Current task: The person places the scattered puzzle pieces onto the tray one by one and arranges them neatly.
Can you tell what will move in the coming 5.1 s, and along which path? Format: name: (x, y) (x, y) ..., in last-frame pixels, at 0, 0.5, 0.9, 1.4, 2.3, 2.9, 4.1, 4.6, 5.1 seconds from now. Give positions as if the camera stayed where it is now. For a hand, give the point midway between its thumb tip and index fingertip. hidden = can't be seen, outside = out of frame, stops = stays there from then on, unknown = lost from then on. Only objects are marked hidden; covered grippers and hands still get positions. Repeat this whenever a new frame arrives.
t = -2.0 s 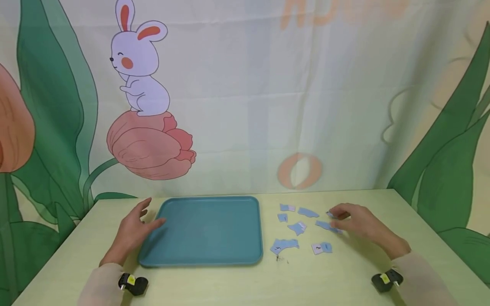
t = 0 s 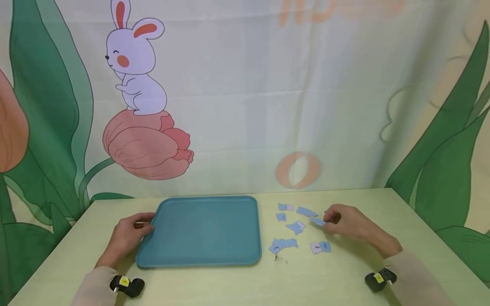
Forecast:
long blue and pink puzzle piece: (319, 222) (306, 212) (290, 204) (268, 199) (239, 192) (220, 192) (189, 207) (186, 205) (176, 209)
right hand: (318, 220) (305, 210) (291, 203) (270, 197) (243, 190) (226, 190) (197, 204) (194, 201) (186, 204)

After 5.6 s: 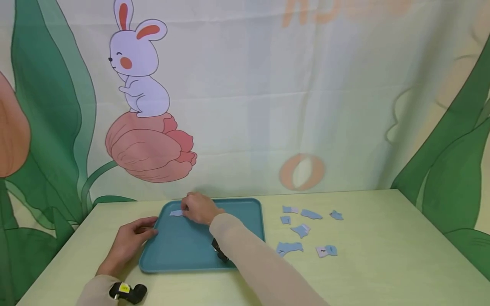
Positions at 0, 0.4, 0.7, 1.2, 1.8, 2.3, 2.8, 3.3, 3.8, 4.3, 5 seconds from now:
right hand: (188, 207) (188, 207) (188, 201) (196, 198) (219, 195) (246, 193) (267, 191) (286, 190) (298, 196) (302, 204) (305, 210)

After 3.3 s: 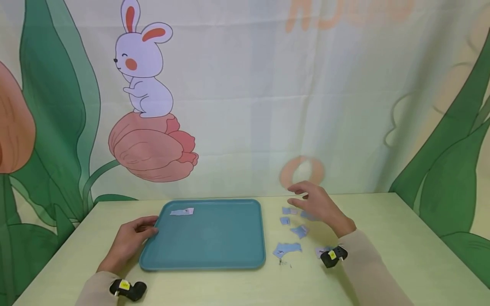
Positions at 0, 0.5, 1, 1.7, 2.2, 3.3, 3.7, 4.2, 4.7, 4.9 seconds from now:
long plain blue puzzle piece: (306, 215) (306, 215) (306, 215) (308, 215) (308, 215) (301, 206) (287, 208) (271, 207) (250, 204) (242, 205)
right hand: (285, 192) (298, 198) (301, 205) (304, 211) (304, 212) (297, 203) (286, 205) (268, 204) (251, 201) (244, 201)

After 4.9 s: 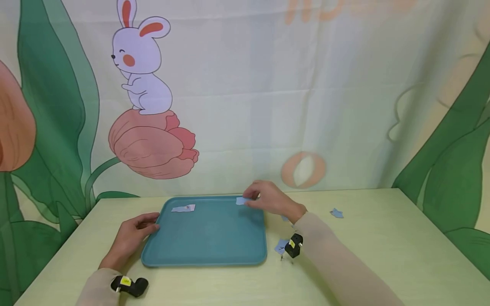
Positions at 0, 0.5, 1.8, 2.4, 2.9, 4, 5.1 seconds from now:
long plain blue puzzle piece: (243, 201) (228, 201) (209, 205) stops
right hand: (245, 197) (231, 198) (214, 200) (211, 201) (210, 202) (228, 193) (268, 195)

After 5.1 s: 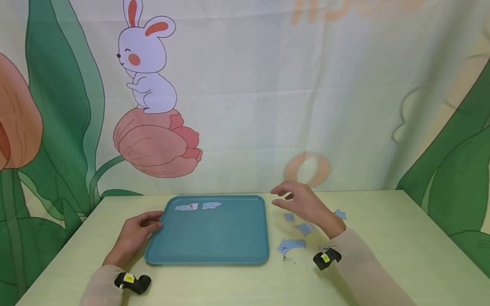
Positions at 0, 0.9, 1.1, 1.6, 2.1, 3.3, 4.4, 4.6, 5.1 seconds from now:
wide blue puzzle piece with pink edge: (305, 229) (305, 229) (305, 229) (305, 229) (304, 229) (305, 222) (280, 202) (273, 197) (256, 195)
right hand: (271, 195) (295, 207) (297, 210) (300, 221) (300, 223) (300, 217) (277, 200) (271, 196) (255, 194)

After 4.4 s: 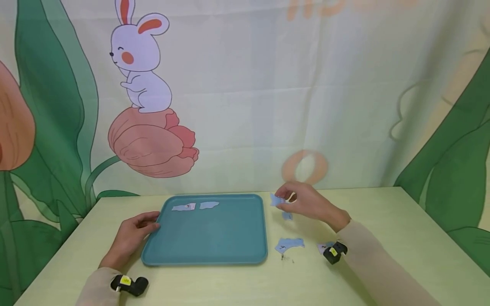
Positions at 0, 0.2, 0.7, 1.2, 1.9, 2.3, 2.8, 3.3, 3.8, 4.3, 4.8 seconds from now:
wide blue puzzle piece with pink edge: (278, 201) (270, 196) (253, 194) (240, 196) (231, 201) stops
right hand: (275, 198) (268, 195) (252, 192) (241, 194) (233, 199) (230, 199) (229, 200) (229, 200) (229, 201) (237, 202) (255, 200)

